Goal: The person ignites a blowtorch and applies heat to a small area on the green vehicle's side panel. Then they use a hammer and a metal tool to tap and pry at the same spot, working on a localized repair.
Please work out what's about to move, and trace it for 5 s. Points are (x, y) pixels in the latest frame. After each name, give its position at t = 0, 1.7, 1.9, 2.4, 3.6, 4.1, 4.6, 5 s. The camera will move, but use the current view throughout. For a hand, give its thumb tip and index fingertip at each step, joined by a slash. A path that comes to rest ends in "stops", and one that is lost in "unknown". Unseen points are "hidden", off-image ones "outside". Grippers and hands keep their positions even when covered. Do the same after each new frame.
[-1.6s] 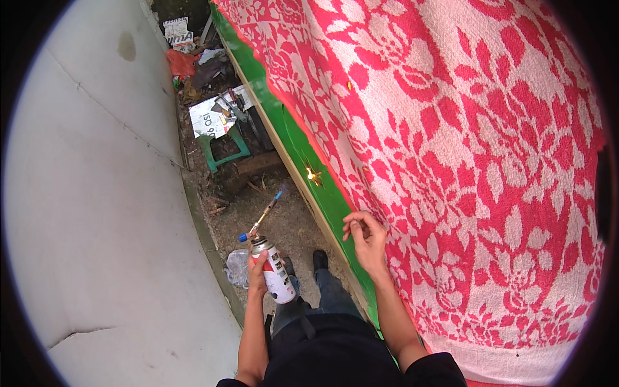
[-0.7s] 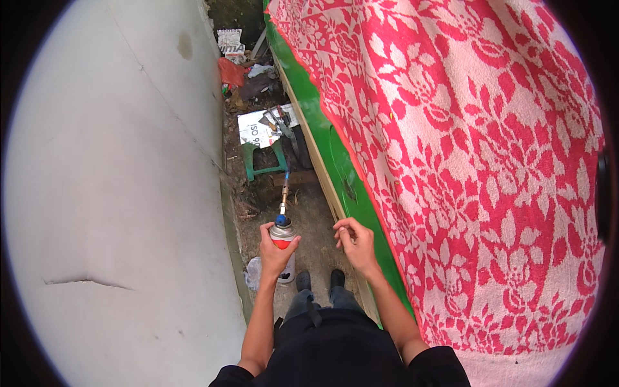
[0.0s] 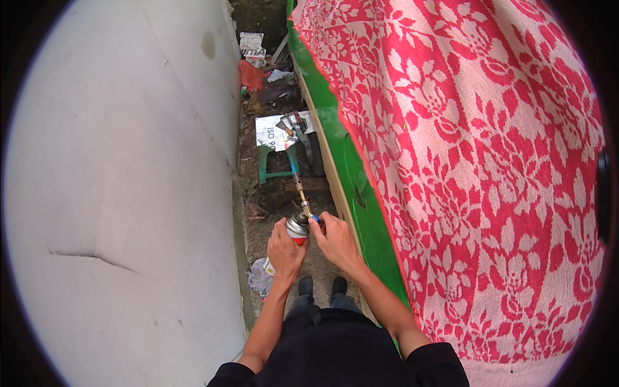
gas canister blowtorch: (298, 227) (238, 215) (235, 196) (232, 146) (268, 142) (268, 147) (266, 129) (266, 129)
left hand: (305, 237)/(285, 219) (255, 216)/(233, 206) (248, 194)/(231, 187) (236, 141)/(230, 144) (270, 140)/(267, 143) (266, 144)/(258, 148) (271, 131)/(264, 129) (272, 129)/(268, 127)
right hand: (312, 220)/(321, 226) (302, 207)/(300, 220) (292, 188)/(291, 201) (277, 141)/(276, 151) (294, 143)/(291, 148) (296, 140)/(294, 146) (293, 135)/(296, 130) (293, 135)/(296, 131)

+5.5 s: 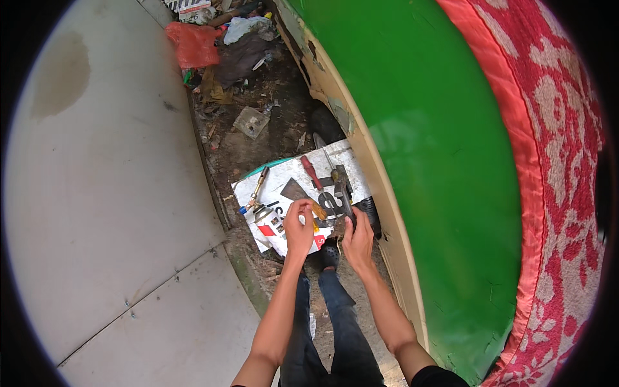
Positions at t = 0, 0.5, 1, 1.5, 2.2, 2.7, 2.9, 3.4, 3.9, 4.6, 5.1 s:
steel hammer: (344, 196) (355, 207) (351, 205) (368, 254) (374, 362) outside outside outside outside outside outside
red-handled screwdriver: (311, 172) (308, 169) (305, 165) (268, 232) outside outside outside outside outside outside outside
left hand: (308, 207)/(309, 203) (312, 169)/(291, 154) (308, 161)/(299, 160) (281, 233)/(266, 224) outside outside outside outside outside outside outside
right hand: (349, 218)/(353, 208) (357, 227)/(361, 218) (353, 225)/(359, 217) (363, 286)/(370, 274) (375, 382)/(366, 377) outside outside outside outside outside outside

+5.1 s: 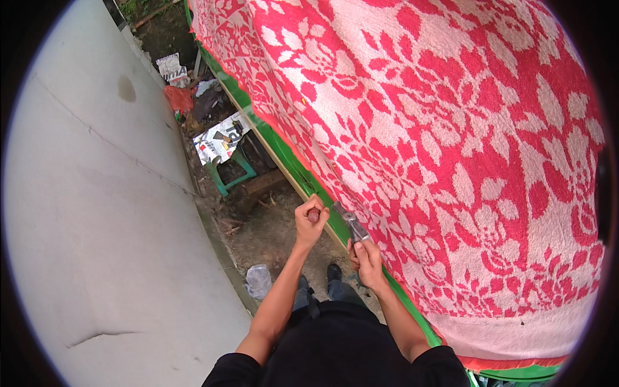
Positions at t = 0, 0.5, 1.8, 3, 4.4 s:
steel hammer: (353, 226) (334, 239) (358, 245) (357, 251) (347, 249)
red-handled screwdriver: (313, 214) (322, 211) (331, 223) (328, 229) (332, 228)
left hand: (327, 209)/(319, 214) (336, 205)/(327, 212) (343, 213)/(331, 219) (340, 221)/(330, 225) (343, 222)/(332, 225)
right hand: (356, 242)/(348, 250) (346, 263)/(345, 261) (355, 265)/(350, 267) (356, 272)/(352, 266) (351, 269)/(350, 266)

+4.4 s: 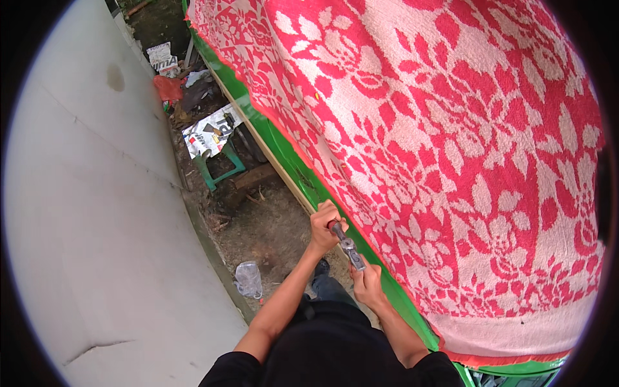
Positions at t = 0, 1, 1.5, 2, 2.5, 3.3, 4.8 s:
steel hammer: (348, 247) (346, 253) (334, 255) (335, 250) (322, 256) (327, 273) (321, 250)
red-handled screwdriver: (333, 225) (327, 222) (322, 222) (320, 222) (314, 221) (319, 227) (309, 220)
left hand: (344, 220)/(333, 223) (338, 216)/(329, 219) (334, 217)/(323, 220) (333, 218)/(323, 221) (326, 215)/(316, 219) (332, 221)/(322, 223) (323, 214)/(314, 218)
right hand: (353, 268)/(351, 264) (351, 269)/(348, 268) (340, 272)/(342, 272) (342, 268)/(344, 268) (333, 271)/(336, 272) (331, 280)/(335, 280) (330, 267)/(334, 267)

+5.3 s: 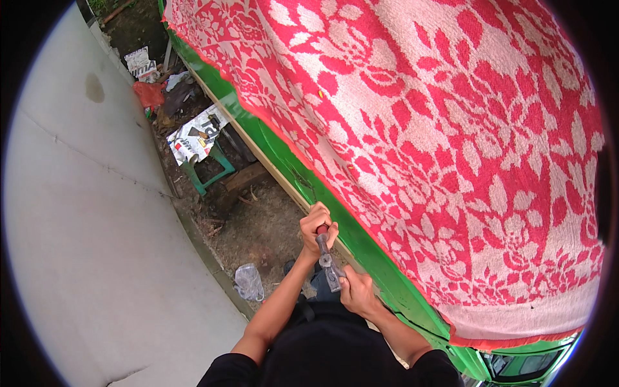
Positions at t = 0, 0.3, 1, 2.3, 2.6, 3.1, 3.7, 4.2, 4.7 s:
steel hammer: (326, 261) (324, 261) (337, 286) (341, 271) (326, 261) (345, 270) (344, 262) (331, 258) (346, 271)
left hand: (336, 224)/(325, 228) (335, 224)/(326, 227) (333, 222)/(323, 225) (337, 223)/(326, 226) (336, 221)/(326, 225) (335, 221)/(325, 223) (335, 223)/(324, 226) (326, 215)/(317, 220) (332, 219)/(321, 224)

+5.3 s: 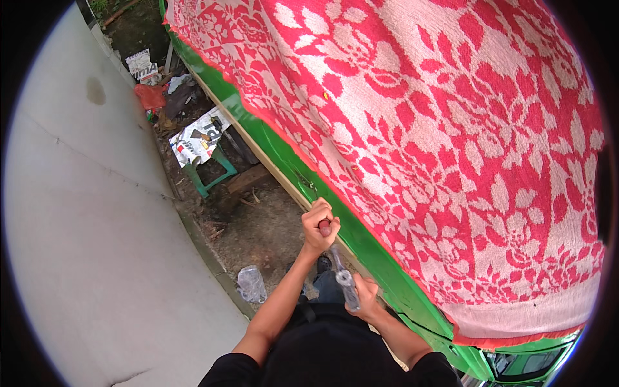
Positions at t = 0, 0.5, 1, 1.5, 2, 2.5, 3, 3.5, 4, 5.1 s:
steel hammer: (344, 278) (332, 255) (340, 262) (339, 267) (320, 252) (328, 262) (329, 256) (341, 264) (354, 266) (359, 273)
red-handled screwdriver: (325, 226) (327, 224) (327, 227) (319, 224) (312, 216) (325, 230) (324, 225) (321, 224) (323, 221) (330, 221)
left hand: (338, 219)/(327, 223) (339, 219)/(329, 222) (340, 223)/(329, 224) (333, 216)/(323, 219) (324, 209)/(315, 214) (338, 226)/(329, 229) (336, 221)/(326, 223) (333, 218)/(323, 221) (333, 214)/(324, 217) (341, 214)/(330, 217)

